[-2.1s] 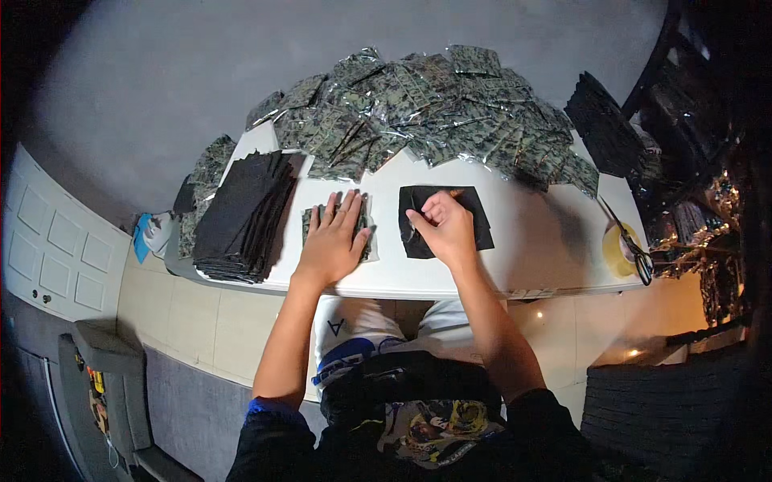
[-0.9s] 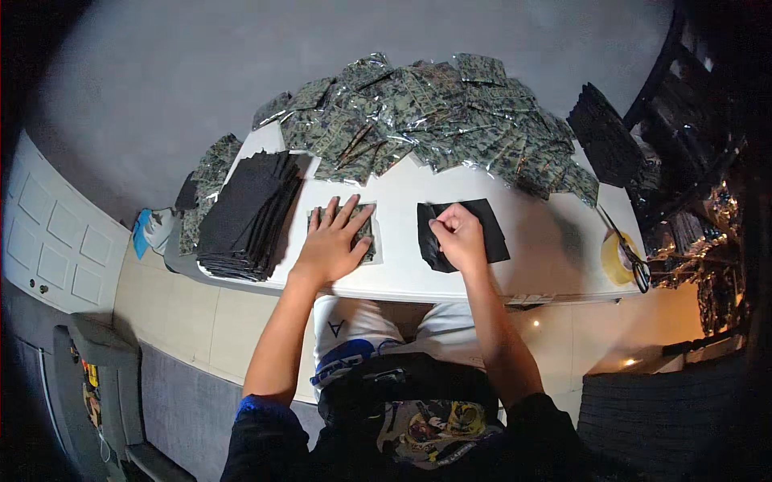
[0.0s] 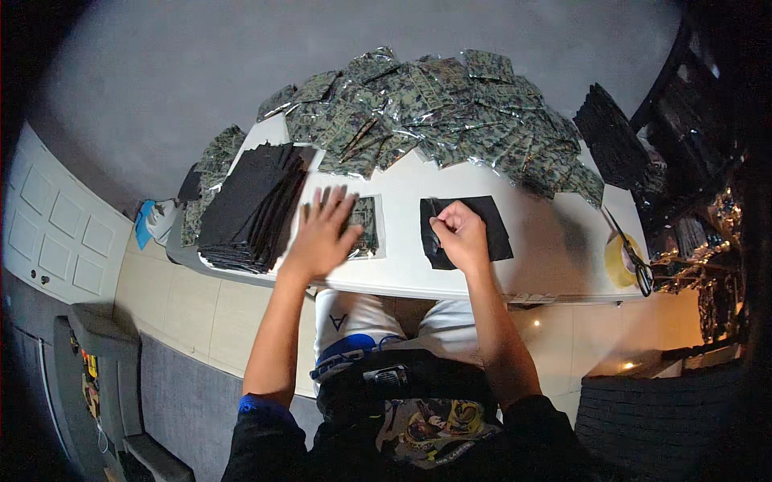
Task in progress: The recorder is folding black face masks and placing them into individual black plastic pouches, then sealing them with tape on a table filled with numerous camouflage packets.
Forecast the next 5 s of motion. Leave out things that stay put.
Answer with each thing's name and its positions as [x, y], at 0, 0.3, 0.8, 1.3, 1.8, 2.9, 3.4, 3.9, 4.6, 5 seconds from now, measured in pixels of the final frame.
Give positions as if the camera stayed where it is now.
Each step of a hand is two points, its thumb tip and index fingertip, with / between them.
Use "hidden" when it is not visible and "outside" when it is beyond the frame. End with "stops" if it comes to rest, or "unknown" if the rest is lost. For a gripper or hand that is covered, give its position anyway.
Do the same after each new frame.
camouflage packet in clear plastic: [351, 228] [351, 228] [356, 235] [397, 241] [401, 249] [398, 249] [399, 241] [401, 225] [395, 211] [397, 212]
black plastic pouch: [466, 231] [466, 231] [463, 232] [468, 230] [468, 228] [465, 227] [465, 226] [466, 212] [452, 191] [452, 194]
left hand: [354, 223]/[346, 190] [367, 236]/[358, 195] [359, 212]/[349, 202] [395, 209]/[390, 197] [402, 219]/[404, 212] [382, 231]/[362, 214] [396, 230]/[396, 221] [396, 208]/[396, 211] [388, 198]/[389, 198] [394, 198]/[388, 201]
right hand: [429, 220]/[438, 223] [430, 220]/[440, 223] [427, 222]/[436, 223] [427, 219]/[436, 222] [425, 219]/[434, 222] [419, 225]/[430, 223] [417, 218]/[428, 221] [413, 213]/[427, 215] [417, 209]/[433, 223] [409, 202]/[421, 220]

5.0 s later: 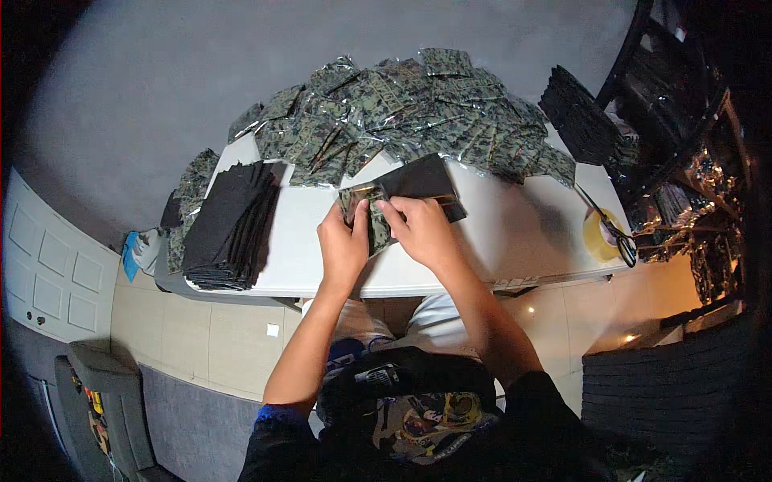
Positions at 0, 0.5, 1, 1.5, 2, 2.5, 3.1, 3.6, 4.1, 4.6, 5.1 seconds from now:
camouflage packet in clear plastic: [368, 216] [386, 197] [399, 212] [404, 222] [409, 202] [391, 216] [381, 219] [373, 218] [367, 217] [392, 205] [398, 190]
black plastic pouch: [420, 192] [414, 213] [416, 211] [417, 211] [416, 217] [414, 228] [433, 206] [402, 183] [395, 178] [421, 215] [414, 212]
left hand: [364, 202]/[359, 206] [370, 223]/[367, 210] [368, 216]/[383, 204] [388, 221]/[396, 210] [379, 216]/[388, 204] [391, 226]/[382, 220] [381, 213]/[379, 234] [371, 197]/[373, 208] [353, 192]/[362, 214] [366, 231]/[385, 210] [380, 214]/[381, 199]
right hand: [379, 205]/[393, 221] [396, 167]/[412, 197] [397, 172]/[412, 185] [409, 172]/[420, 181] [411, 169]/[422, 181] [387, 195]/[398, 202] [379, 196]/[392, 205] [382, 205]/[398, 206] [380, 204]/[393, 208] [400, 167]/[410, 186] [401, 162]/[398, 176]

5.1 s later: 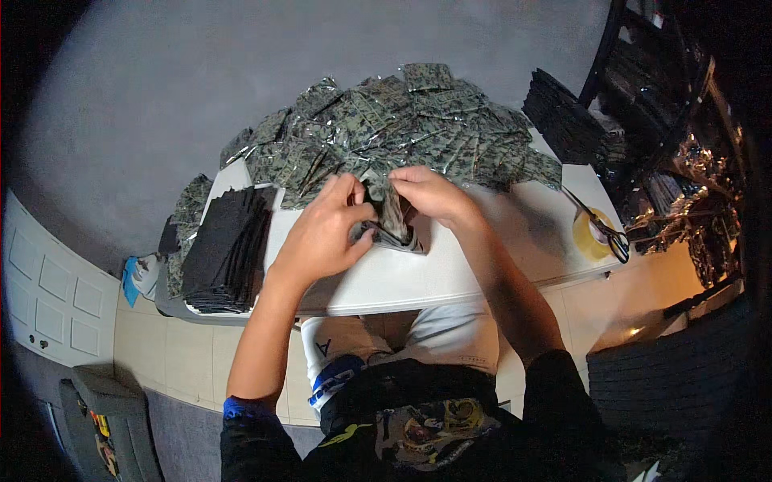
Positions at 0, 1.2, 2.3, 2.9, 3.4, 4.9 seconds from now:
camouflage packet in clear plastic: [382, 210] [359, 246] [385, 215] [384, 215] [383, 209] hidden
black plastic pouch: [399, 230] [402, 236] [390, 228] [385, 236] [388, 237] [375, 223]
left hand: [366, 234]/[365, 220] [354, 229]/[353, 243] [358, 234]/[357, 225] [359, 238]/[358, 228] [345, 240]/[341, 230] [330, 220]/[328, 207]
right hand: [384, 182]/[382, 196] [390, 278]/[405, 264] [426, 217]/[426, 193] [415, 235]/[404, 219] [418, 220]/[418, 209] [419, 190]/[422, 181]

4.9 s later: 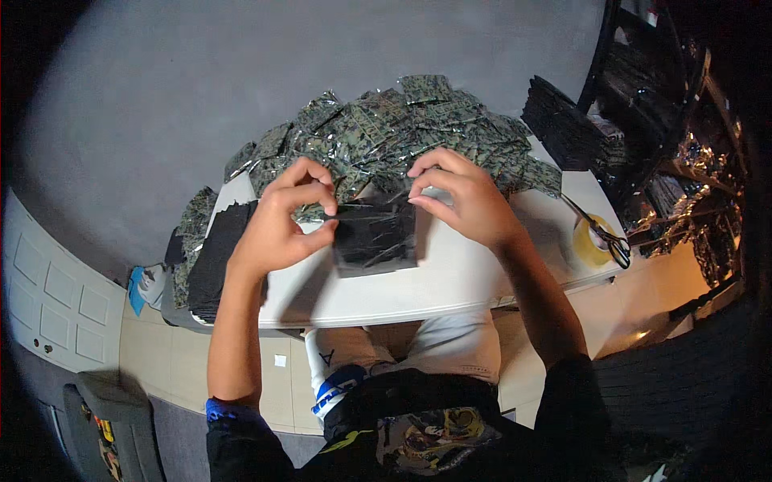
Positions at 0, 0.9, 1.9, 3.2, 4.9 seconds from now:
black plastic pouch: [375, 235] [377, 239] [363, 246] [376, 243] [389, 240]
left hand: [331, 232]/[328, 220] [347, 208]/[347, 180] [358, 272]/[352, 249] [363, 269]/[358, 241] [349, 218]/[345, 212]
right hand: [417, 202]/[420, 193] [384, 239]/[389, 232] [379, 254]/[369, 245] [417, 245]/[413, 234] [418, 207]/[417, 198]

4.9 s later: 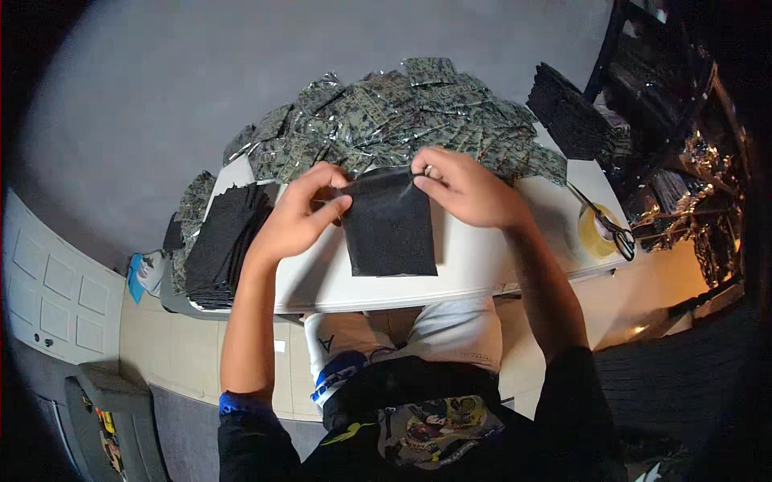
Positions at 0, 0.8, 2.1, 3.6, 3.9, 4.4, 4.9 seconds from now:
black plastic pouch: [390, 224] [385, 241] [382, 246] [405, 215] [402, 219] [386, 213] [398, 205]
left hand: [347, 201]/[343, 195] [400, 262]/[382, 222] [352, 219]/[350, 215] [354, 229]/[361, 205] [357, 229]/[362, 208] [345, 220]/[343, 207] [355, 204]/[336, 162]
right hand: [420, 191]/[419, 181] [386, 257]/[389, 220] [383, 266]/[392, 229] [420, 206]/[426, 156] [417, 209]/[422, 157] [420, 195]/[420, 187] [435, 168]/[437, 168]

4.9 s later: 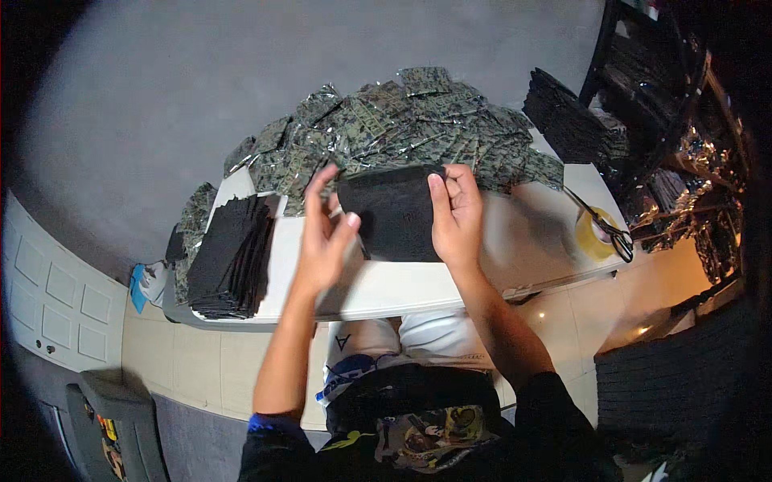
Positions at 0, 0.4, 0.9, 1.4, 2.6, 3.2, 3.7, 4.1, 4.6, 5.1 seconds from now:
black plastic pouch: [393, 214] [374, 204] [373, 209] [391, 235] [380, 225] [389, 239] [385, 230] [380, 247] [385, 249] [376, 254]
left hand: [352, 214]/[332, 174] [340, 215]/[338, 199] [340, 213]/[343, 214] [359, 236]/[352, 232] [353, 209]/[351, 209] [355, 202]/[341, 183] [352, 215]/[337, 196] [350, 227]/[341, 213] [382, 240]/[383, 219] [372, 239]/[371, 225]
right hand: [428, 177]/[430, 177] [414, 195]/[420, 194] [414, 210]/[420, 218] [410, 218]/[409, 212] [417, 202]/[416, 202] [419, 193]/[419, 195] [417, 213]/[427, 183] [419, 239]/[417, 208] [396, 230]/[403, 201] [389, 230]/[388, 222]

